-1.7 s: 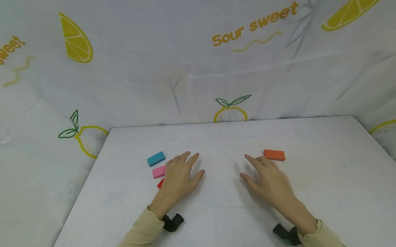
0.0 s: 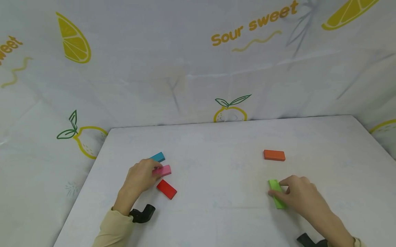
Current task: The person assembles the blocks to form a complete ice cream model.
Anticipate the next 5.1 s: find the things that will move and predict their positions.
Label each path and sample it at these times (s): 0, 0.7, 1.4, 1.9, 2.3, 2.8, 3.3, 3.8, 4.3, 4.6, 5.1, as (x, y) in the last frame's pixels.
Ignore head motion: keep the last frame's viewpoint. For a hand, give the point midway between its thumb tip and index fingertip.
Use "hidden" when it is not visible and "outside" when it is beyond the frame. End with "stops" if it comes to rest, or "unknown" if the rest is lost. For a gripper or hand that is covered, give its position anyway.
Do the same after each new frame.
pink block: (161, 171) (164, 171) (171, 169) (174, 168) (176, 168) (182, 167) (188, 167) (191, 167) (196, 168) (198, 168) (203, 168)
light green block: (277, 194) (274, 194) (264, 195) (259, 195) (256, 195) (249, 196) (241, 197) (236, 197) (231, 197) (227, 198) (222, 198)
left hand: (165, 174) (167, 174) (175, 172) (177, 171) (180, 170) (186, 169) (192, 169) (196, 169) (200, 169) (203, 169) (207, 170)
right hand: (278, 193) (275, 194) (265, 195) (260, 194) (257, 194) (251, 195) (242, 197) (237, 199) (233, 199) (229, 199) (223, 201)

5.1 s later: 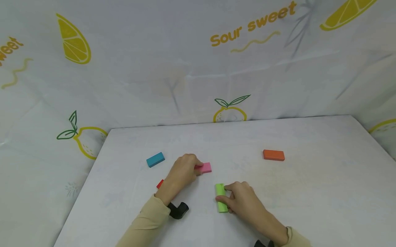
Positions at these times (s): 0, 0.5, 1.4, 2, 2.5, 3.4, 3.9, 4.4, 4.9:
pink block: (202, 168) (207, 169) (214, 174) stops
left hand: (207, 170) (212, 171) (219, 175) stops
right hand: (223, 201) (221, 199) (220, 201) (219, 199) (218, 197) stops

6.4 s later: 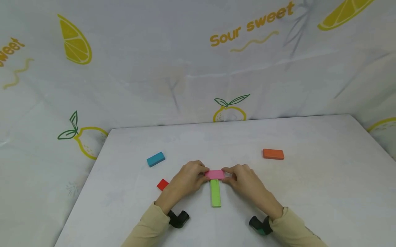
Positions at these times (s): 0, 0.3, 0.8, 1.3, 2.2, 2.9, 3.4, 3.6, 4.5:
right hand: (227, 177) (227, 177) (227, 177) (227, 177) (247, 159) (276, 149) (280, 151) (279, 153) (278, 157)

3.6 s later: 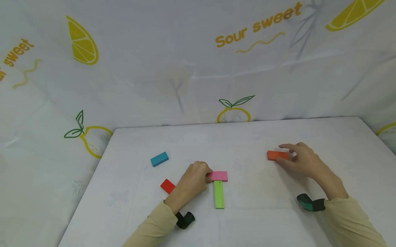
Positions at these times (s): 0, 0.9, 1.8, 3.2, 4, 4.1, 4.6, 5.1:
orange block: (278, 156) (276, 157) (255, 164) (235, 167) (228, 167) (228, 167) (226, 167) (223, 167)
right hand: (284, 155) (283, 159) (262, 167) (240, 169) (233, 169) stops

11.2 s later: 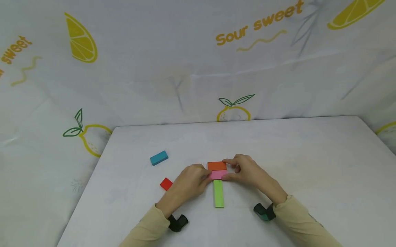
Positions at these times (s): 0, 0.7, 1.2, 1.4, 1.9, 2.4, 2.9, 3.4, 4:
red block: (167, 185) (167, 185) (167, 185) (170, 188) (171, 187) (174, 181) (177, 176) (179, 173) (184, 168)
left hand: (217, 178) (190, 182) (176, 187) (172, 188) (170, 187) (173, 184) (177, 181) (180, 178) (184, 173)

